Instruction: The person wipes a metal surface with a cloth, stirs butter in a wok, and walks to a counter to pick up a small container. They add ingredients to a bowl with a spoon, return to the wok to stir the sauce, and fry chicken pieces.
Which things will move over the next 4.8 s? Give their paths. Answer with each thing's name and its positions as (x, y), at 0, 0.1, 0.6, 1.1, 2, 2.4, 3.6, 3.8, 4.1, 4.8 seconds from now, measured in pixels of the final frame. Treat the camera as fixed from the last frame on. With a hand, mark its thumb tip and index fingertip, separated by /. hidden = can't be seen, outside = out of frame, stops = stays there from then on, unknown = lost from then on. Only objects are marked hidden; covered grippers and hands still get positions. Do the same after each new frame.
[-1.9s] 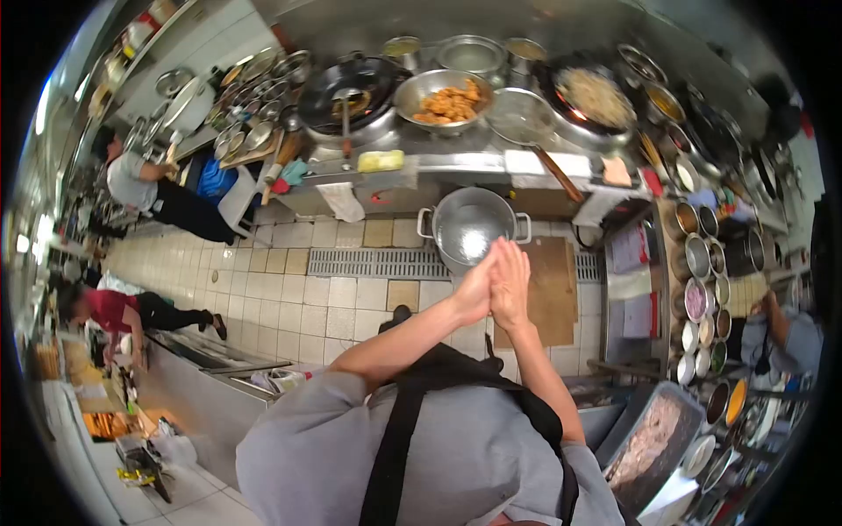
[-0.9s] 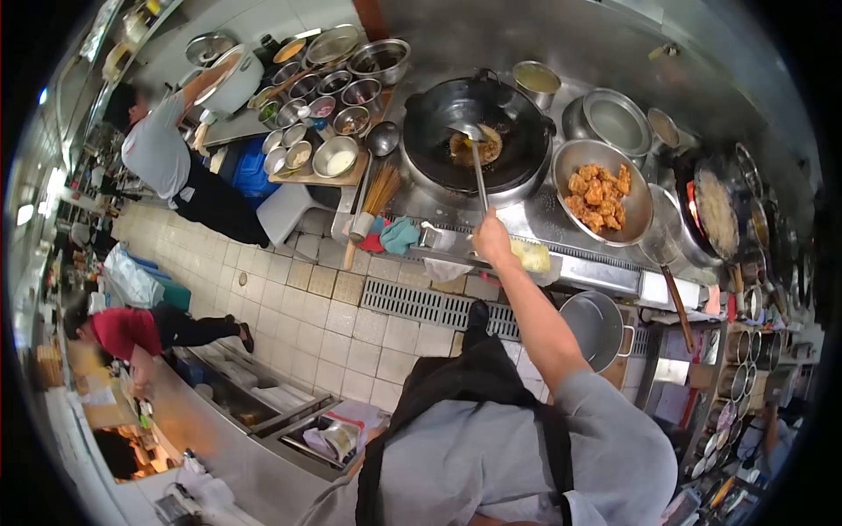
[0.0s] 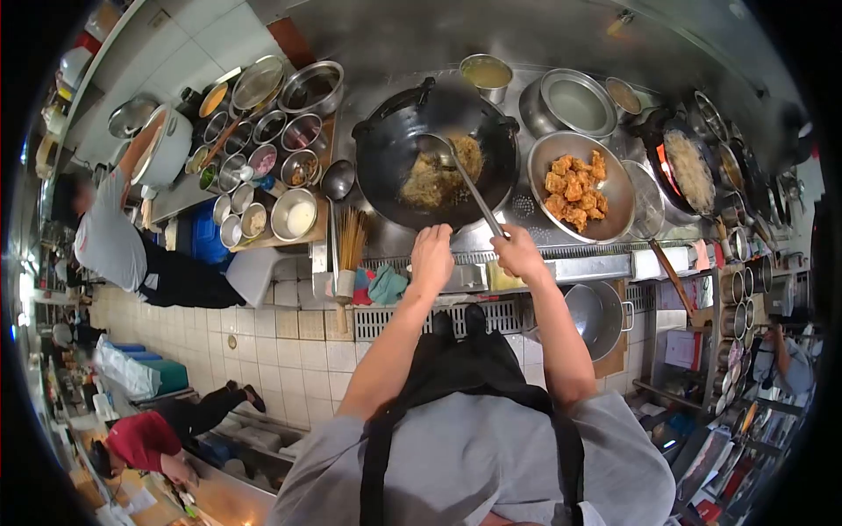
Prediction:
long-handled metal ladle: (463, 178) (487, 179) (448, 171) (471, 175) (523, 80) (515, 70) (628, 110) (628, 109) (627, 108) (624, 103)
left hand: (444, 239)/(448, 232) (443, 237)/(447, 232) (442, 236)/(444, 230) (443, 239)/(447, 230) (408, 304)/(403, 299) (410, 376)/(411, 377) (400, 372)/(402, 373) (403, 374)/(403, 374) (403, 356)/(403, 355) (413, 369)/(416, 372)
right hand: (495, 241)/(496, 237) (494, 244)/(499, 238) (467, 231)/(471, 227) (476, 244)/(479, 240) (530, 134)/(535, 136) (534, 99)/(536, 102) (640, 134)/(640, 139) (640, 132)/(634, 134) stops

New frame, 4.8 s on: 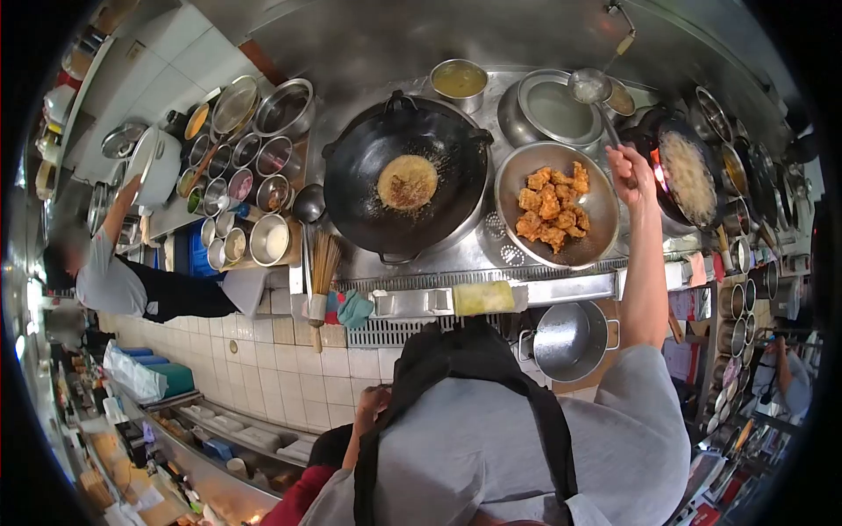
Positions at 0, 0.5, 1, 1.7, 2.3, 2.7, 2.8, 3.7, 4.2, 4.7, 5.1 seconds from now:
long-handled metal ladle: (603, 112) (515, 186) (557, 132) (612, 124) (606, 115) (608, 118) (608, 119) (600, 114) (601, 102) stops
right hand: (622, 145)/(612, 147) (581, 237)/(556, 241) (560, 199)/(558, 202) (636, 137)/(619, 136) (632, 127)/(616, 129) (630, 127)/(614, 130) (629, 128)/(613, 131) (622, 119)/(607, 122) (631, 114)/(612, 113) (630, 109)/(616, 106) (617, 124)/(604, 125)

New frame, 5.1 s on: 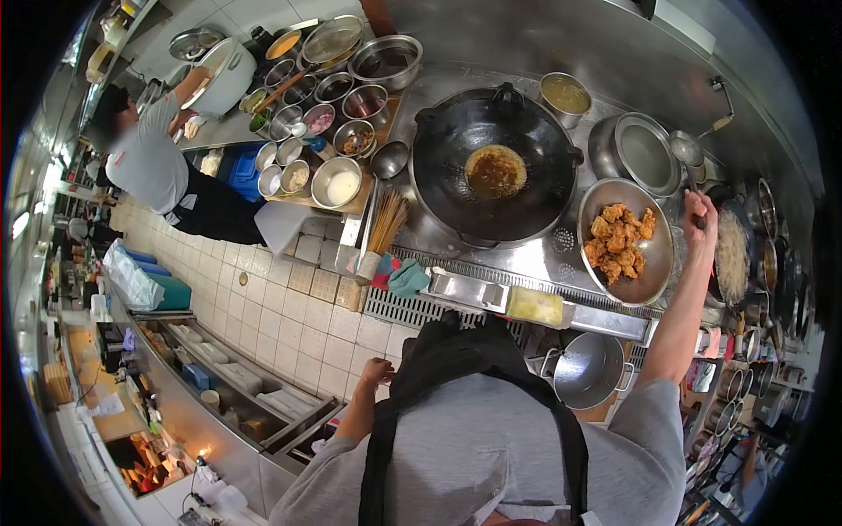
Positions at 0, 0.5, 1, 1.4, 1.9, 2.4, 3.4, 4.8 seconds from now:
long-handled metal ladle: (691, 171) (591, 175) (516, 186) (512, 196) (496, 201) (522, 208) (525, 212) (532, 194)
left hand: (390, 362)/(390, 362) (383, 351)/(384, 353) (372, 369)/(374, 369) (368, 363)/(368, 365) (436, 275)/(441, 264) (477, 251)/(484, 246) (482, 251)/(485, 243) (364, 358)/(367, 358)
right hand: (700, 191)/(689, 187) (632, 227)/(609, 219) (505, 246)/(511, 251) (504, 258)/(509, 253) (503, 265)/(502, 265) (526, 271)/(527, 267) (538, 283)/(537, 275) (525, 267)/(533, 263)

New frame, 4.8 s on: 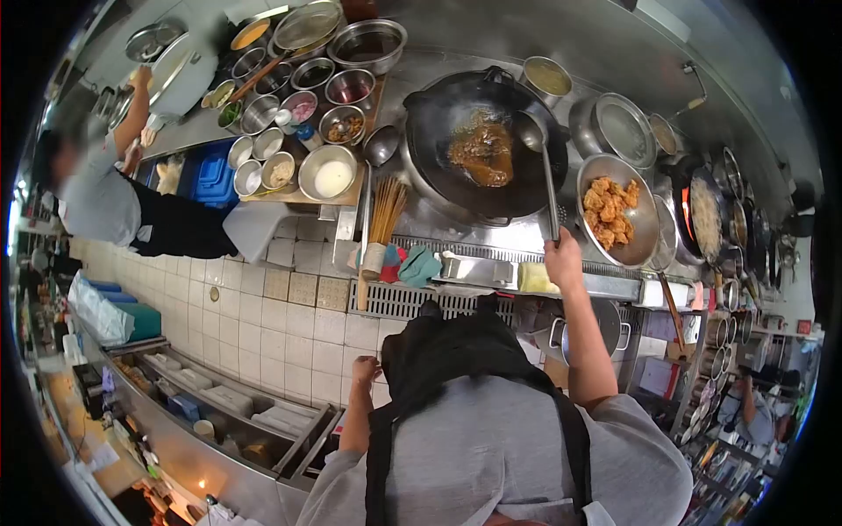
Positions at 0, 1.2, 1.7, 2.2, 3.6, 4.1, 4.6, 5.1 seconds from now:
long-handled metal ladle: (546, 171) (687, 163) (689, 164) (688, 163) (683, 164) (680, 164) stops
left hand: (374, 358)/(376, 357) (397, 364)/(399, 368) (405, 355)/(407, 360) (412, 360)/(413, 366) (415, 370)/(411, 368) (425, 373)/(426, 372) (423, 373)/(423, 372) (433, 397)/(430, 395)
right hand: (546, 240)/(551, 236) (688, 178)/(687, 182) (692, 176)/(693, 181) (692, 173)/(692, 179) (692, 171)/(682, 170) stops

